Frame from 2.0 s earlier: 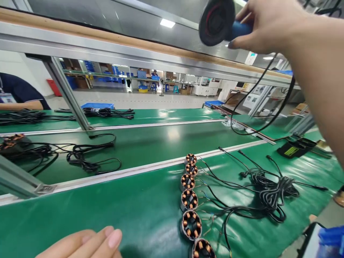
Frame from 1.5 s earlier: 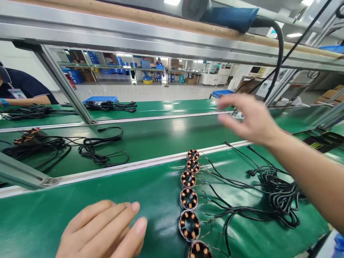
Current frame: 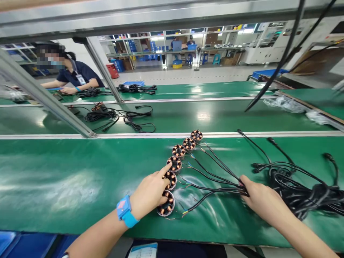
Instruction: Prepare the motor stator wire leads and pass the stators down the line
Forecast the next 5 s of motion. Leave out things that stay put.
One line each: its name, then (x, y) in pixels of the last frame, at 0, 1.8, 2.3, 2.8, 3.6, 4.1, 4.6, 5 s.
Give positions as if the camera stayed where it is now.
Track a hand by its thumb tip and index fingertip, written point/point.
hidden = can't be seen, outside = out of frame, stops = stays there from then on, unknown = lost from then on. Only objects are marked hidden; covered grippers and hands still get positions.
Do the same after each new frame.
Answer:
bunch of six copper-wound stators: (176, 163) (295, 144) stops
large bundle of black cables: (298, 195) outside outside outside outside outside outside outside
left hand: (160, 193)/(166, 190) (290, 138)/(288, 134) outside/(322, 188) outside outside outside outside outside
right hand: (247, 192)/(243, 187) (337, 200)/outside outside outside outside outside outside outside

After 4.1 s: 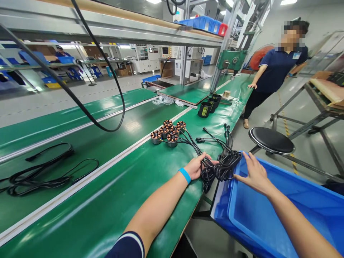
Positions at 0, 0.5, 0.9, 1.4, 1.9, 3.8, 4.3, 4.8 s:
large bundle of black cables: (220, 166) (222, 168) (223, 173) (219, 182) (216, 184) hidden hidden hidden
pair of copper-wound stators: hidden hidden hidden hidden hidden (8, 170) (8, 168) outside
left hand: (205, 151)/(209, 158) (206, 153)/(209, 160) (207, 151)/(217, 157) (206, 150)/(220, 157) (204, 162)/(199, 156) (28, 169)/outside (27, 167)/outside outside
right hand: (232, 171)/(239, 152) (242, 178)/(245, 167) (238, 187)/(249, 168) (220, 184)/(225, 174) (211, 193)/(224, 165) unknown

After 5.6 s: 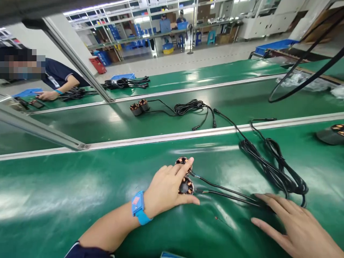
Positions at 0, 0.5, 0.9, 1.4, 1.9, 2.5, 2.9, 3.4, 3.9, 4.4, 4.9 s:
pair of copper-wound stators: (184, 176) (184, 175) (191, 162) (192, 161) (187, 162) stops
pair of black power cables: (274, 168) (263, 164) (266, 161) (269, 162) (257, 148) stops
pair of copper-wound stators: (140, 108) (140, 108) (140, 108) (140, 108) (156, 103) (166, 101) (159, 121) (159, 140) (196, 127) (195, 137) (192, 139)
pair of black power cables: (191, 108) (191, 108) (191, 108) (191, 108) (191, 108) (191, 108) (209, 94) (221, 110) (262, 148) (270, 153) (266, 152)
left hand: (199, 203)/(191, 159) (181, 207)/(182, 189) (192, 185)/(187, 173) (194, 193)/(191, 175) (160, 116)/(155, 102) (166, 114)/(166, 100) (160, 141)/(161, 123) (164, 159)/(163, 139) (193, 148)/(197, 127) (195, 144)/(200, 141) (198, 142)/(197, 142)

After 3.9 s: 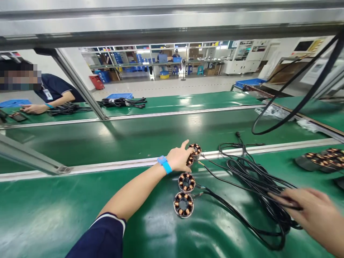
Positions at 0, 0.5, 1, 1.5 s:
pair of copper-wound stators: (192, 155) (193, 166) (189, 168) (185, 165)
pair of black power cables: (255, 178) (263, 182) (260, 182) (260, 182)
left hand: (189, 174)/(193, 151) (191, 171)/(196, 166) (194, 168)/(192, 167) (194, 175)/(193, 175)
right hand: (279, 200)/(280, 199) (285, 228)/(284, 220) unknown

